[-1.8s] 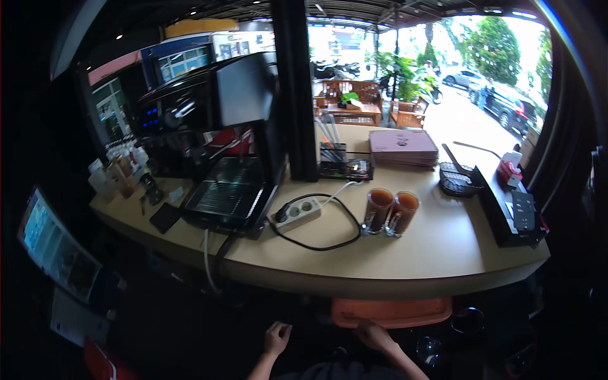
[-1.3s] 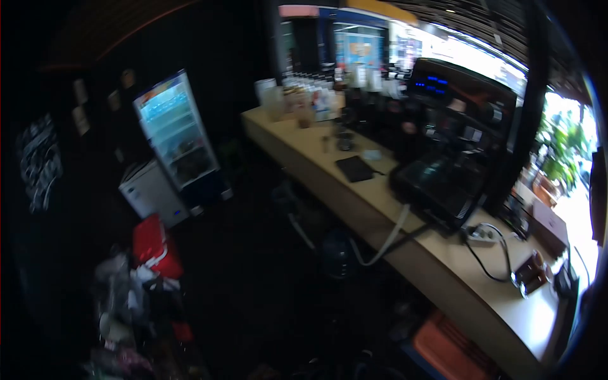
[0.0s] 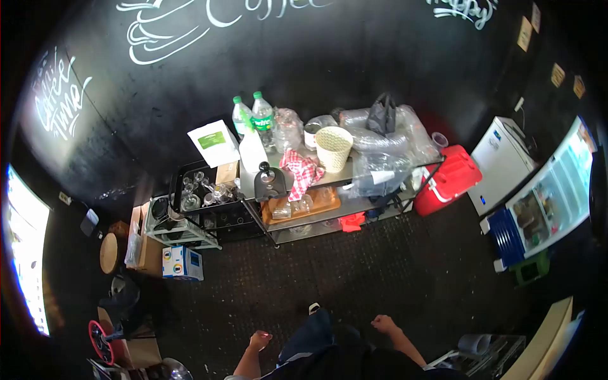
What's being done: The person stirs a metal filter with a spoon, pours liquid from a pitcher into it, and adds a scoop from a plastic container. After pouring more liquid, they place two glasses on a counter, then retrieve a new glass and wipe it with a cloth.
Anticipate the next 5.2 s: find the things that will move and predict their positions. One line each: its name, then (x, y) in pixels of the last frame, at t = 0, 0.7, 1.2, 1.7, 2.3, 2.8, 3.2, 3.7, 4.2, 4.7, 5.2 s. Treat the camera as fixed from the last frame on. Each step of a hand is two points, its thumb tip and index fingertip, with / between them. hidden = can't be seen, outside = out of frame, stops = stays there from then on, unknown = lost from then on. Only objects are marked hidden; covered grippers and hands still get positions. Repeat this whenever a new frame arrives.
empty clear glass mug: hidden hidden hidden hidden hidden (300, 224) (299, 233) (296, 260) (349, 312) (451, 314) (511, 276)
left hand: (274, 333)/(268, 334) (292, 233)/(287, 228) (289, 206)/(284, 203) (286, 207)/(282, 206) (286, 216)/(281, 212) (297, 230)/(293, 230) (307, 245)/(300, 235) (308, 274)/(298, 259) (361, 325)/(352, 292) (453, 329)/(458, 295) (503, 297)/(517, 265)
right hand: (371, 319)/(374, 319) (327, 241)/(329, 241) (299, 196)/(302, 198) (300, 192)/(302, 193) (295, 201)/(296, 203) (304, 224)/(306, 229) (302, 237)/(305, 241) (305, 269)/(309, 272) (372, 317)/(369, 321) (470, 321)/(464, 323) (519, 295)/(513, 294)

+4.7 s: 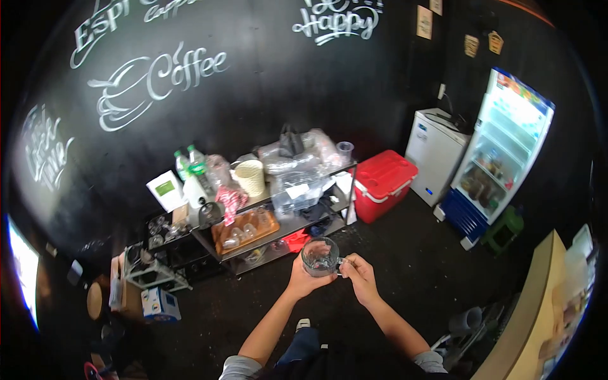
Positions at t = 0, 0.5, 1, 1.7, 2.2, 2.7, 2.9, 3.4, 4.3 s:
empty clear glass mug: (320, 258) (394, 218) (496, 287) (534, 359) hidden hidden hidden hidden hidden
left hand: (337, 275)/(324, 243) (396, 240)/(403, 209) (486, 303)/(505, 287) (530, 352)/(533, 372) unknown
right hand: (344, 262)/(341, 267) (411, 232)/(405, 234) (502, 309)/(494, 306) (527, 351)/(536, 358) unknown

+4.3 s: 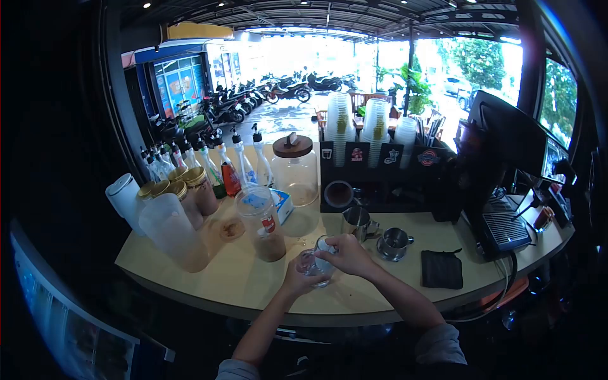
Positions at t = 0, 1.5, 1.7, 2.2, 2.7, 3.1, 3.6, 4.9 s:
white wiping tissue: (326, 246) (342, 242) (332, 226) (315, 264) (322, 230) (328, 250) (338, 246) (337, 242)
left hand: (328, 274)/(321, 253) (299, 262)/(323, 255) (298, 255)/(324, 248) (300, 250)/(322, 246) (332, 270)/(326, 253) (310, 273)/(333, 261) (303, 258)/(329, 249) (323, 259)/(318, 245)
right hand: (319, 252)/(321, 249) (343, 234)/(334, 240) (328, 233)/(327, 217) (325, 276)/(306, 264) (326, 228)/(325, 226) (322, 237)/(323, 254) (336, 255)/(332, 233) (336, 253)/(339, 236)

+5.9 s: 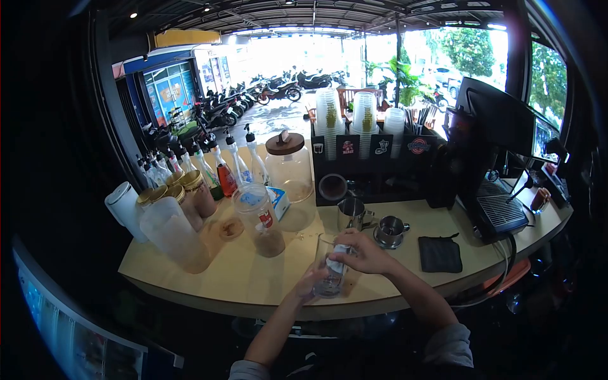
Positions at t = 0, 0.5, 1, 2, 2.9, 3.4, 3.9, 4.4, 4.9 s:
empty clear glass mug: (331, 266) (328, 274) (333, 273) (299, 249) (302, 244) (311, 245) stops
white wiping tissue: (337, 258) (331, 263) (336, 246) (339, 275) (365, 265) (364, 268) (364, 263) (379, 262) (450, 250)
left hand: (323, 270)/(336, 254) (325, 284)/(341, 251) (336, 283)/(340, 254) (295, 238)/(290, 227) (321, 248)/(281, 226) (331, 245)/(294, 230) (322, 264)/(291, 247) (369, 255)/(369, 257) (422, 249)/(420, 241)
right hand: (333, 258)/(333, 250) (334, 256)/(333, 258) (332, 229)/(328, 242) (334, 273)/(328, 257) (384, 253)/(367, 252) (380, 258)/(366, 254) (378, 252)/(366, 249) (382, 258)/(384, 249) (463, 244)/(455, 242)

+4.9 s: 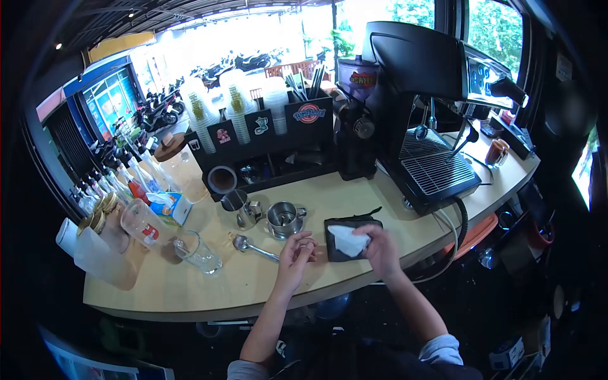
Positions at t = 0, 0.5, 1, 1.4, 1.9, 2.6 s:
white wiping tissue: (349, 240) (320, 211) (319, 203) (319, 203) (319, 203) hidden
dark gray folded cloth: (351, 237) (351, 237) (361, 229) (369, 222) (361, 227) (361, 227)
left hand: (310, 242)/(310, 231) (311, 261)/(305, 249) (351, 249)/(349, 238) (355, 250)/(351, 229) (220, 265)/(196, 252) (209, 265)/(184, 236)
right hand: (369, 229)/(356, 228) (326, 205)/(322, 194) (365, 247)/(356, 231) (370, 244)/(366, 222) (298, 243)/(294, 229) (281, 223)/(284, 194)

